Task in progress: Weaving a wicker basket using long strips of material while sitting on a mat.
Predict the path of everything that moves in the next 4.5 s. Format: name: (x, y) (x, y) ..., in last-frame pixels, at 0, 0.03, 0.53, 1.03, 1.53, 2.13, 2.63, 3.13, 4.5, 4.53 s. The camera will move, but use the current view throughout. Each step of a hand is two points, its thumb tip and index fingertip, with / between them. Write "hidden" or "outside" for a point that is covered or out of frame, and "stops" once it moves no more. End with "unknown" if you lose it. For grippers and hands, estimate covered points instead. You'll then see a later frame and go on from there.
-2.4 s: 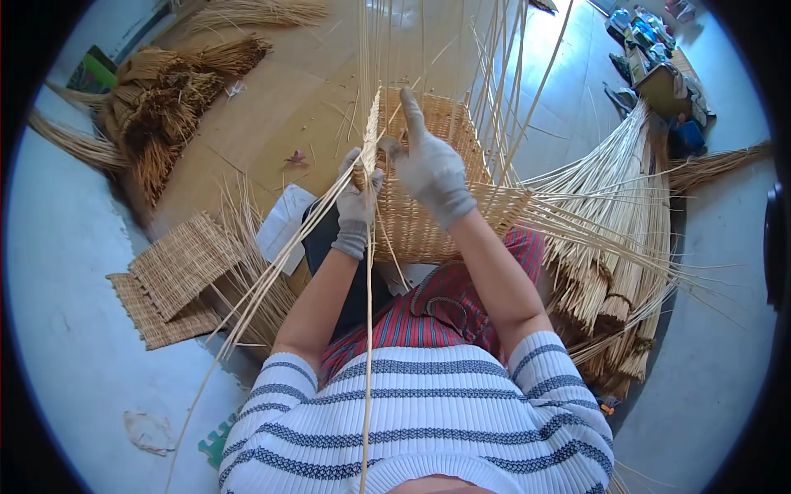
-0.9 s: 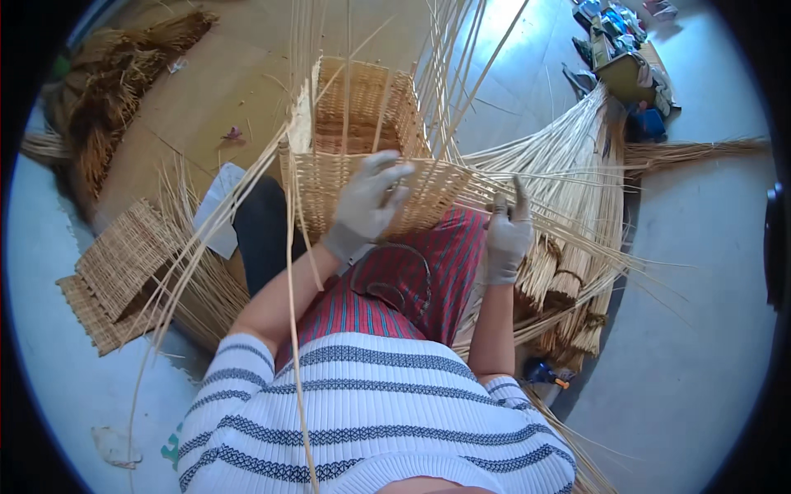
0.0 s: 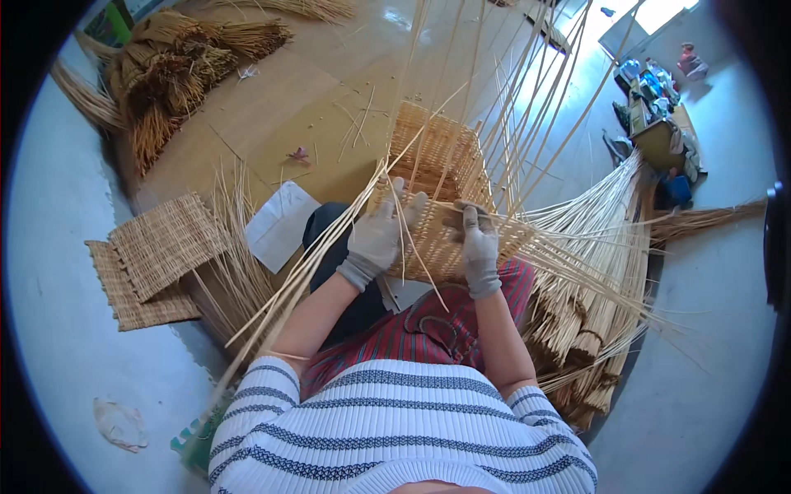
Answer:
left hand: (399, 232)/(421, 203) (398, 229)/(420, 196) (435, 221)/(454, 196) (499, 235)/(520, 217) (502, 234)/(523, 224) (371, 208)/(368, 196) (394, 199)/(391, 182) (390, 200)/(379, 193) (460, 233)/(480, 207) (467, 235)/(488, 210)
right hand: (466, 205)/(457, 198) (464, 196)/(458, 187) (510, 201)/(516, 191) (560, 231)/(566, 229) (545, 235)/(547, 231) (359, 257)/(356, 239) (455, 199)/(455, 187) (455, 249)/(445, 229) (520, 227)/(527, 215) (523, 221)/(529, 209)

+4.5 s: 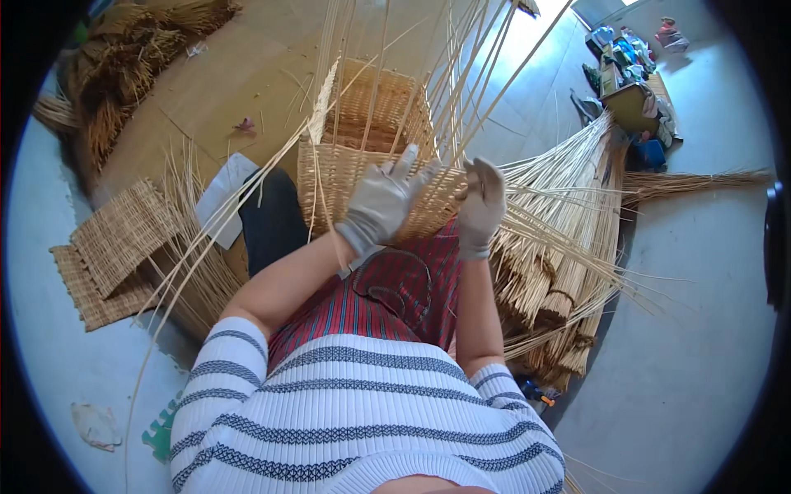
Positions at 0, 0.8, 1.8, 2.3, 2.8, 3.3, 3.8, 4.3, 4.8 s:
left hand: (409, 191)/(430, 162) (309, 169)/(305, 142) (336, 181)/(346, 143) (342, 182)/(354, 136) (348, 174)/(370, 146) (383, 180)/(406, 148) (435, 186)/(462, 169) (307, 150)/(301, 135) (290, 149)/(301, 139)
right hand: (471, 173)/(477, 160) (325, 81)/(356, 75) (432, 154)/(419, 150) (395, 102)/(406, 64) (457, 169)/(458, 161) (500, 157)/(509, 147) (497, 175)/(511, 163) (328, 203)/(324, 179) (281, 184)/(278, 152)

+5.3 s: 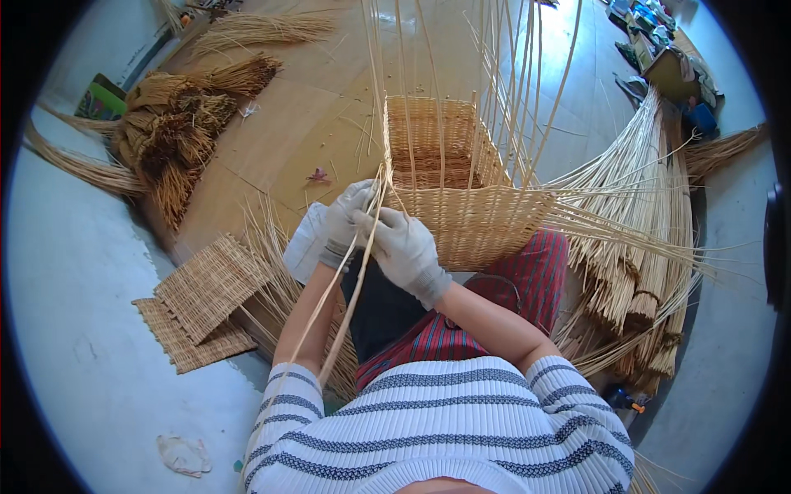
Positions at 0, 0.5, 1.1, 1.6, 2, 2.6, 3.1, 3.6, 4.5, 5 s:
woven wicker basket: (455, 188) (453, 188) (444, 184) (447, 185) (442, 185) (451, 184) (449, 183) (448, 186) (449, 186) (435, 187)
left hand: (372, 200)/(375, 184) (380, 195)/(381, 185) (391, 190)/(379, 190) (457, 226)/(453, 181) (502, 215)/(507, 180) (404, 204)/(395, 180) (380, 196)/(376, 184) (388, 181)/(387, 178) (424, 216)/(425, 181) (471, 214)/(469, 187)
right hand: (369, 238)/(361, 218) (428, 225)/(417, 212) (432, 147)/(436, 119) (479, 150)/(494, 115) (530, 158)/(537, 132) (392, 253)/(385, 234) (374, 246)/(360, 234) (379, 162)/(375, 154) (458, 152)/(466, 116) (481, 172)/(475, 152)

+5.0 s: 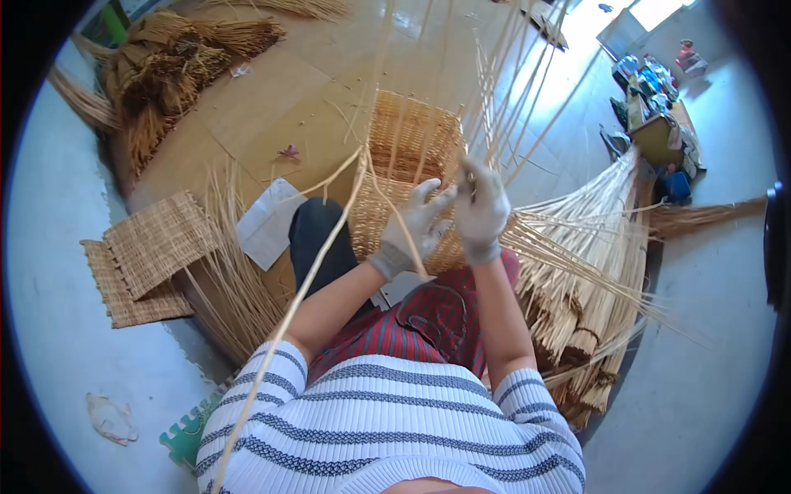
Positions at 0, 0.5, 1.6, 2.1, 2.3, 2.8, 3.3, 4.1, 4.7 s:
woven wicker basket: (410, 185) (420, 184) (415, 185) (413, 187) (410, 189) (410, 188) (413, 189) (400, 189) (394, 189)
left hand: (437, 220)/(441, 193) (376, 175)/(366, 155) (367, 181)/(369, 178) (372, 177)/(369, 173) (366, 180)/(363, 172) (430, 182)/(425, 158) (380, 181)/(362, 165) (392, 187)/(374, 171) (384, 182)/(373, 169)
right hand: (459, 181)/(459, 160) (377, 208)/(386, 194) (429, 204)/(427, 198) (419, 139)/(432, 112) (457, 211)/(457, 202) (479, 159)/(499, 131) (419, 231)/(416, 220) (427, 203)/(424, 193) (444, 181)/(446, 175)

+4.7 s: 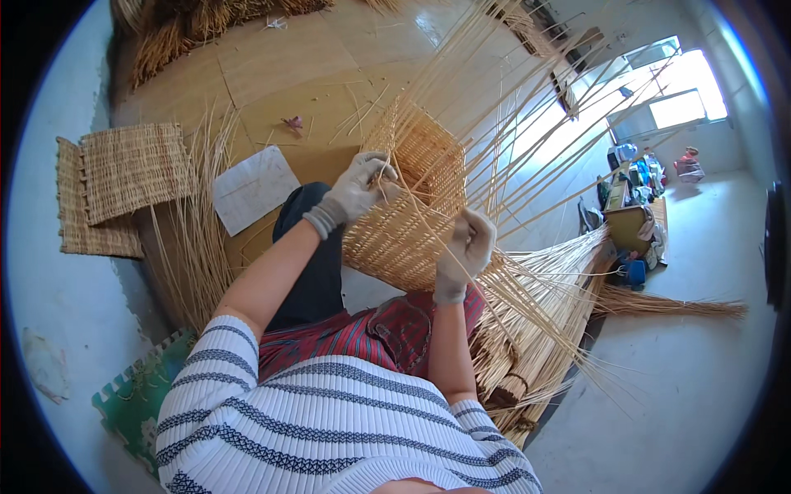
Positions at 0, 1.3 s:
right hand: (460, 214)/(464, 209) (420, 224)/(415, 215)

